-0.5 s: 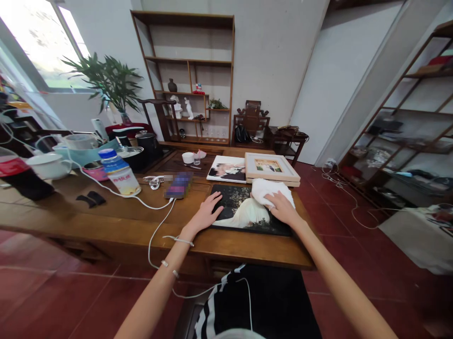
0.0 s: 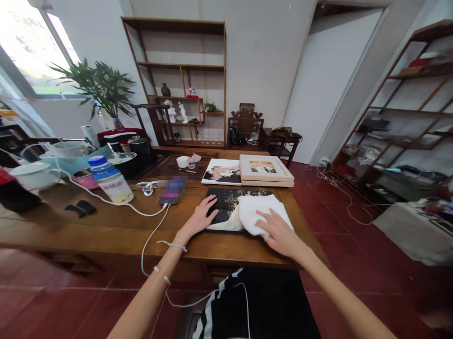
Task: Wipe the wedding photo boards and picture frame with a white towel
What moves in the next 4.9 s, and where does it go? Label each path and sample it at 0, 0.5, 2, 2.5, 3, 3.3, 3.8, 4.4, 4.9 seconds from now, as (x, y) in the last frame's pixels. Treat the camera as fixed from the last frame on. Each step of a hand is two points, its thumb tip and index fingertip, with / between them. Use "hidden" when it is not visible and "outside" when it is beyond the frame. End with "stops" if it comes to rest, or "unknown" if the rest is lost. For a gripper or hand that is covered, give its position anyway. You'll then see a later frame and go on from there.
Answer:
white towel: (263, 215) (270, 206) (270, 202) (273, 199) (276, 220) (272, 201) (273, 222) (273, 209) (268, 201)
right hand: (267, 233)/(254, 227) (269, 223)/(257, 217) (267, 216)/(258, 209) (272, 213)/(264, 207) (273, 236)/(261, 228) (271, 214)/(262, 208) (271, 241)/(261, 239) (268, 225)/(263, 225) (261, 212)/(258, 209)

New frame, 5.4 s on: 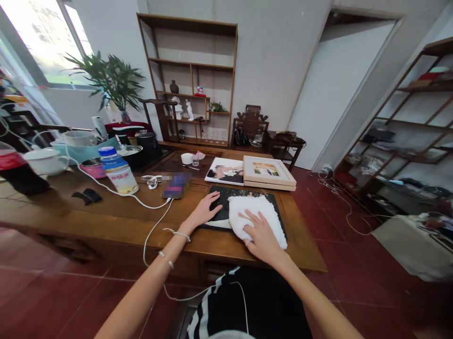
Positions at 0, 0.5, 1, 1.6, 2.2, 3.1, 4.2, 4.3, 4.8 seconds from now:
white towel: (256, 219) (258, 200) (259, 206) (256, 220) (253, 209) (247, 214) (261, 203) (258, 196) (242, 190)
right hand: (249, 237)/(242, 234) (249, 211)/(245, 206) (254, 222)/(249, 219) (249, 239)/(242, 235) (244, 225)/(238, 221) (239, 234)/(231, 231) (249, 212)/(248, 212) (244, 200)/(243, 201) (230, 194)/(231, 195)

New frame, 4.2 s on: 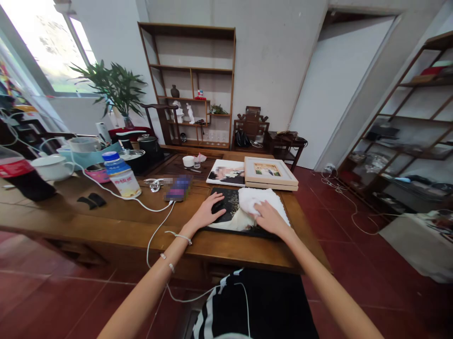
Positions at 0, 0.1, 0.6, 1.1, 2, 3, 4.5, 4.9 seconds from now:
white towel: (263, 204) (260, 197) (243, 192) (273, 199) (281, 209) (280, 230) (278, 209) (274, 225)
right hand: (251, 213)/(250, 214) (246, 201)/(245, 203) (232, 196)/(232, 197) (267, 207)/(264, 207) (274, 221)/(270, 221) (277, 249)/(271, 252) (271, 221)/(269, 222) (272, 243)/(268, 245)

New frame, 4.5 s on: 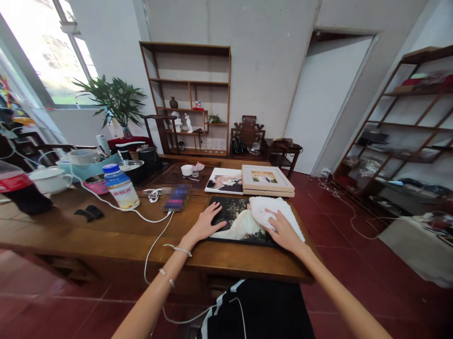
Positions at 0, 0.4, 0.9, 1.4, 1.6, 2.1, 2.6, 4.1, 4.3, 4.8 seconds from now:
white towel: (275, 216) (272, 232) (275, 214) (276, 218) (280, 210) (279, 226) (277, 214) (273, 219) (272, 221) (268, 207)
right hand: (269, 228)/(267, 229) (271, 251)/(266, 253) (268, 225)/(265, 226) (273, 232)/(270, 233) (273, 219)/(270, 219) (276, 241)/(272, 241) (271, 226)/(268, 228) (268, 233)/(265, 234) (266, 239)/(261, 240) (261, 216)/(257, 215)

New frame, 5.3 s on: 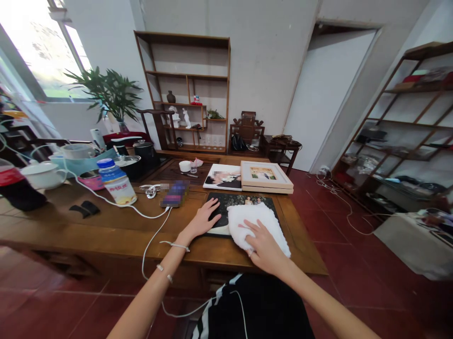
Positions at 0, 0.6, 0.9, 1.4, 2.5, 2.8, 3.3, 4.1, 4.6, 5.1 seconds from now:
white towel: (257, 229) (258, 211) (254, 211) (248, 222) (250, 211) (234, 197) (258, 200) (269, 210) stops
right hand: (251, 247)/(245, 246) (251, 226)/(246, 224) (249, 226)/(245, 224) (240, 240)/(234, 238) (239, 224)/(239, 225) (219, 200)/(221, 201) (248, 204)/(248, 206) (260, 219)/(263, 223) (259, 217)/(261, 220) (259, 217)/(264, 223)

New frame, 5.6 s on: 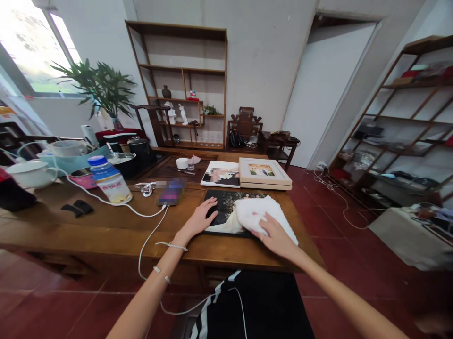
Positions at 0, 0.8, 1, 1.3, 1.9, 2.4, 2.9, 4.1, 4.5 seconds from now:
white towel: (265, 217) (262, 210) (259, 225) (255, 199) (252, 223) (257, 198) (251, 214) (249, 198) (236, 221)
left hand: (218, 211)/(220, 204) (218, 211)/(220, 203) (218, 211)/(220, 204) (218, 212)/(220, 203) (217, 212)/(219, 202) (217, 212)/(220, 201) (216, 210)/(220, 202) (214, 206)/(218, 198) (212, 204)/(216, 196)
right hand: (254, 231)/(257, 235) (250, 220)/(251, 223) (250, 242)/(250, 245) (244, 208)/(244, 209) (242, 238)/(239, 237) (245, 206)/(244, 205) (241, 227)/(238, 225) (235, 206)/(233, 202) (228, 242)/(229, 243)

